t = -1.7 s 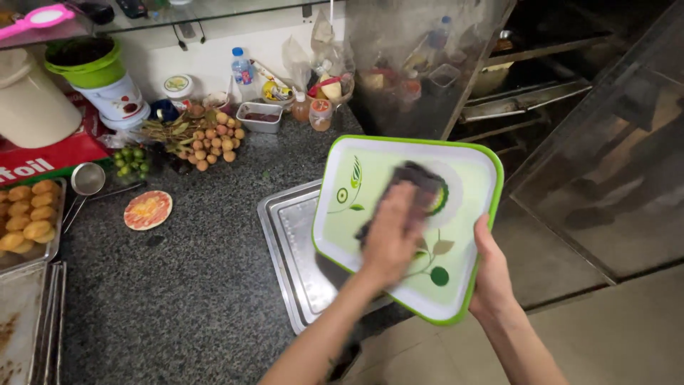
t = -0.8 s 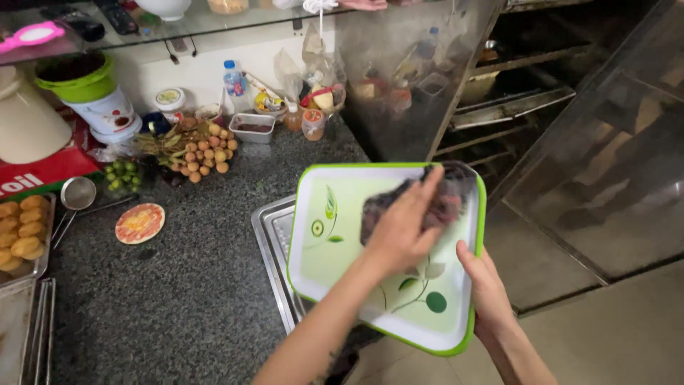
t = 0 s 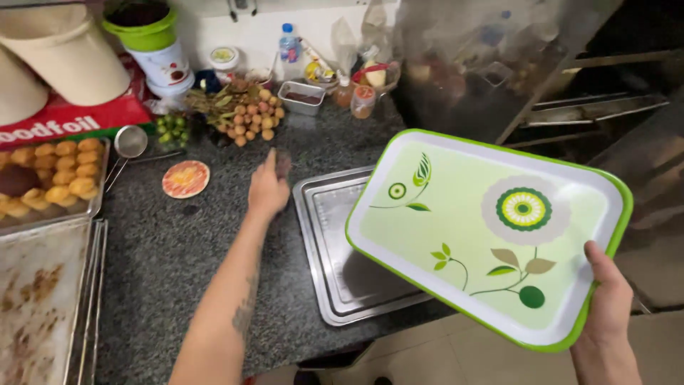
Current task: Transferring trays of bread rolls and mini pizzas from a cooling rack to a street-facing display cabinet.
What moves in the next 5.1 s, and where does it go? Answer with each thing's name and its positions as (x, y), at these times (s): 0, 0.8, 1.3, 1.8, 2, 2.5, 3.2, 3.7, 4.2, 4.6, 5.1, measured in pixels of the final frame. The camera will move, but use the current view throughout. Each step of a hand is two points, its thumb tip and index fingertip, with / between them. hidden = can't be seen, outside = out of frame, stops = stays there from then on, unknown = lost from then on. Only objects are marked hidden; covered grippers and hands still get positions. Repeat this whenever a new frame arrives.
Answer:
green-rimmed floral plastic tray: (486, 233) (233, 305) (225, 320) (226, 318) stops
dark patterned cloth: (280, 167) (265, 180) stops
shiny steel tray: (363, 246) (363, 246) (363, 246) (354, 245) (370, 232) (364, 230) stops
left hand: (284, 175)/(277, 153) (138, 334)/(132, 328) (138, 351)/(113, 345) (144, 348)/(125, 338) (149, 349)/(119, 341) outside unknown
right hand: (593, 249)/(565, 233) (287, 272)/(303, 251) (277, 284)/(285, 275) (287, 270)/(304, 259) (307, 258)/(319, 243) outside unknown

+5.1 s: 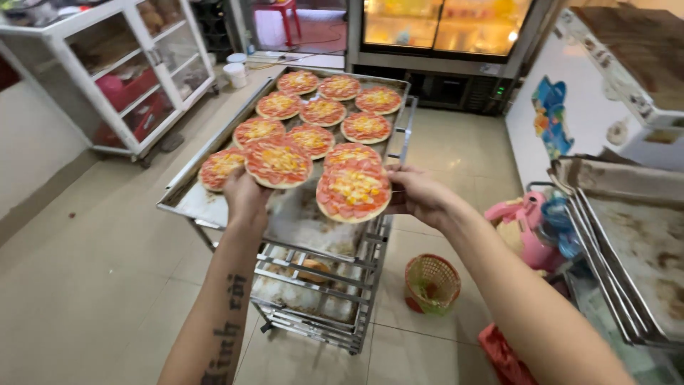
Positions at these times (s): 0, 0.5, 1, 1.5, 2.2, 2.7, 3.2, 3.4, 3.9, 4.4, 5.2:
mini pizza with sausage and corn: (278, 163) (583, 172) outside outside outside outside stops
mini pizza with sausage and corn: (354, 192) outside outside outside outside outside stops
left hand: (257, 165)/(258, 158) (552, 173)/(554, 152) outside outside outside outside outside outside (294, 170)/(289, 158) (195, 167)/(201, 174) (209, 164)/(219, 161)
right hand: (384, 171)/(379, 173) outside outside outside outside outside outside outside (533, 170)/(493, 173) (370, 157)/(372, 166) (369, 151)/(358, 153)

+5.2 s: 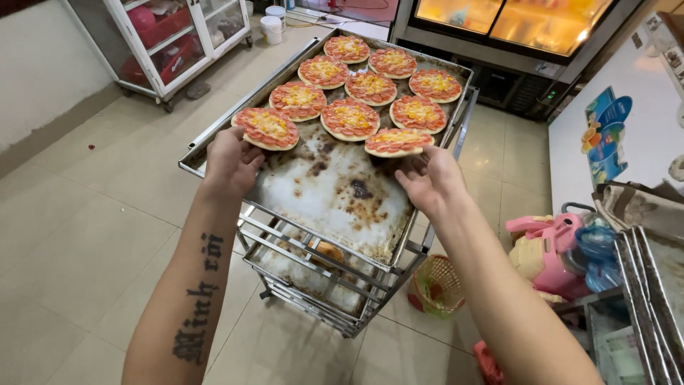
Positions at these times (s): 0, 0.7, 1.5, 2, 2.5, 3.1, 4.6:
mini pizza with sausage and corn: (265, 128) (263, 134) outside outside outside outside outside
mini pizza with sausage and corn: (399, 142) (406, 145) outside outside outside outside outside
left hand: (241, 127)/(251, 126) (241, 142)/(234, 132) (672, 242)/(659, 204) outside outside outside outside
right hand: (423, 145)/(408, 144) (421, 150)/(415, 141) outside outside outside outside outside

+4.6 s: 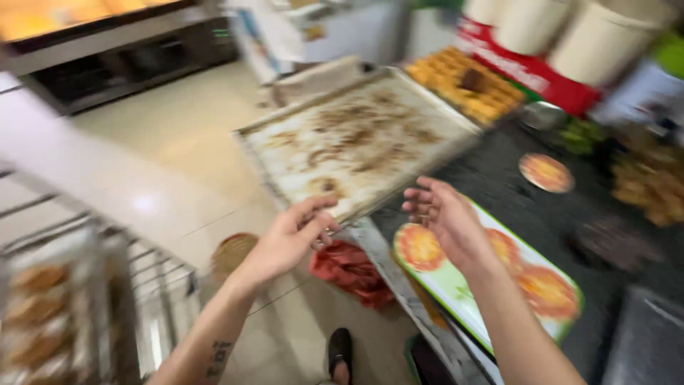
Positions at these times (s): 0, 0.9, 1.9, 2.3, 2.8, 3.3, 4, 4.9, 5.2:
mini pizza with sausage and corn: outside outside outside (90, 188) (476, 249) (475, 282) (474, 276) stops
left hand: (325, 217)/(336, 204) outside outside outside/(16, 193) (418, 239)/(424, 222) (454, 185)/(459, 183) (486, 172)/(488, 168) (538, 166)/(540, 169) (554, 155)/(557, 152)
right hand: (435, 184)/(418, 183) outside outside (130, 192)/(112, 187) (523, 264)/(514, 253) (509, 291)/(504, 291) (513, 289)/(507, 289) (605, 223)/(593, 221) (611, 228)/(598, 226)

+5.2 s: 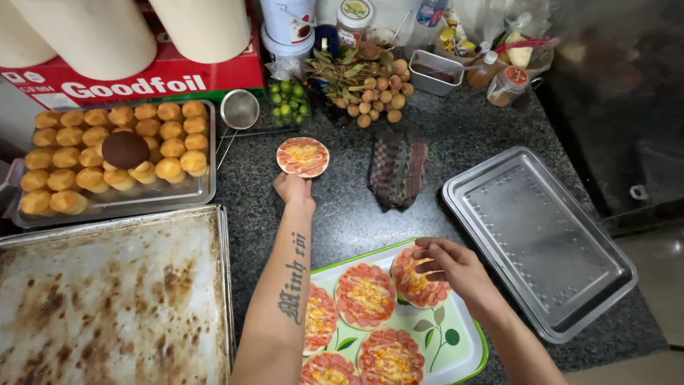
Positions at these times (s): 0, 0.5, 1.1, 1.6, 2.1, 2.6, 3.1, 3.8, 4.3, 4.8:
green-rimmed floral plastic tray: (379, 324) (379, 324) (379, 324) (379, 324) (379, 324) (380, 336) (403, 351) outside outside outside
mini pizza with sausage and corn: (313, 318) (313, 318) (313, 318) (313, 318) (313, 318) (307, 332) (317, 365) outside outside outside
mini pizza with sausage and corn: (364, 295) (364, 295) (364, 295) (364, 295) (364, 295) (366, 306) (380, 321) outside outside outside
mini pizza with sausage and corn: (327, 374) (327, 374) (327, 374) (327, 374) (327, 374) outside outside outside outside outside
mini pizza with sausage and corn: (420, 276) (420, 276) (420, 276) (420, 276) (420, 276) (424, 284) (439, 286) outside outside outside
mini pizza with sausage and corn: (390, 359) (390, 359) (390, 359) (390, 359) (390, 359) (392, 380) outside outside outside outside
pale mini pizza with sausage: (302, 157) (340, 196) (471, 320) (457, 359) (453, 369) (462, 364) (504, 375) outside outside outside
left hand: (297, 164)/(295, 157) (311, 211)/(297, 197) (411, 367)/(382, 328) outside outside outside outside outside outside unknown
right hand: (434, 247)/(418, 244) (433, 237)/(416, 231) (518, 315)/(500, 305) (495, 342)/(482, 337) (494, 352)/(486, 337) (503, 320)/(466, 328) (538, 300)/(489, 314) outside outside outside

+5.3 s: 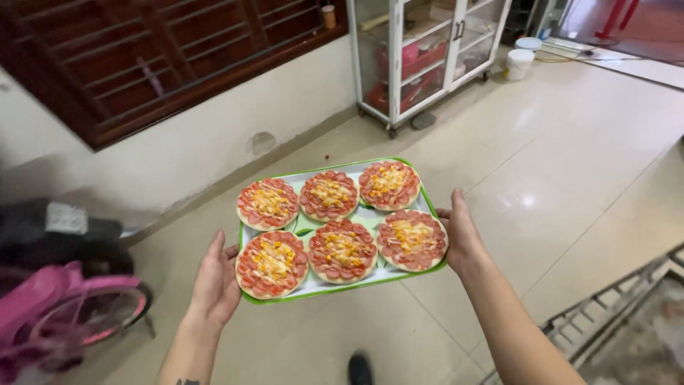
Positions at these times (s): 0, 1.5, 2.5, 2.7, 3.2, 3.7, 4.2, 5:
green-rimmed floral plastic tray: (340, 229) (444, 16) outside outside outside outside outside outside
mini pizza with sausage and corn: (267, 203) (394, 9) outside outside outside outside outside outside
mini pizza with sausage and corn: (329, 196) outside outside outside outside outside outside outside
mini pizza with sausage and corn: (271, 264) (381, 62) outside outside outside outside outside outside
mini pizza with sausage and corn: (389, 185) outside outside outside outside outside outside outside
mini pizza with sausage and corn: (342, 251) (442, 38) outside outside outside outside outside outside
pale mini pizza with sausage: (411, 240) (505, 11) outside outside outside outside outside outside
left hand: (221, 234)/(252, 244) outside/(382, 14) outside outside outside outside outside outside
right hand: (459, 188)/(427, 211) outside/(525, 26) outside outside outside outside outside outside

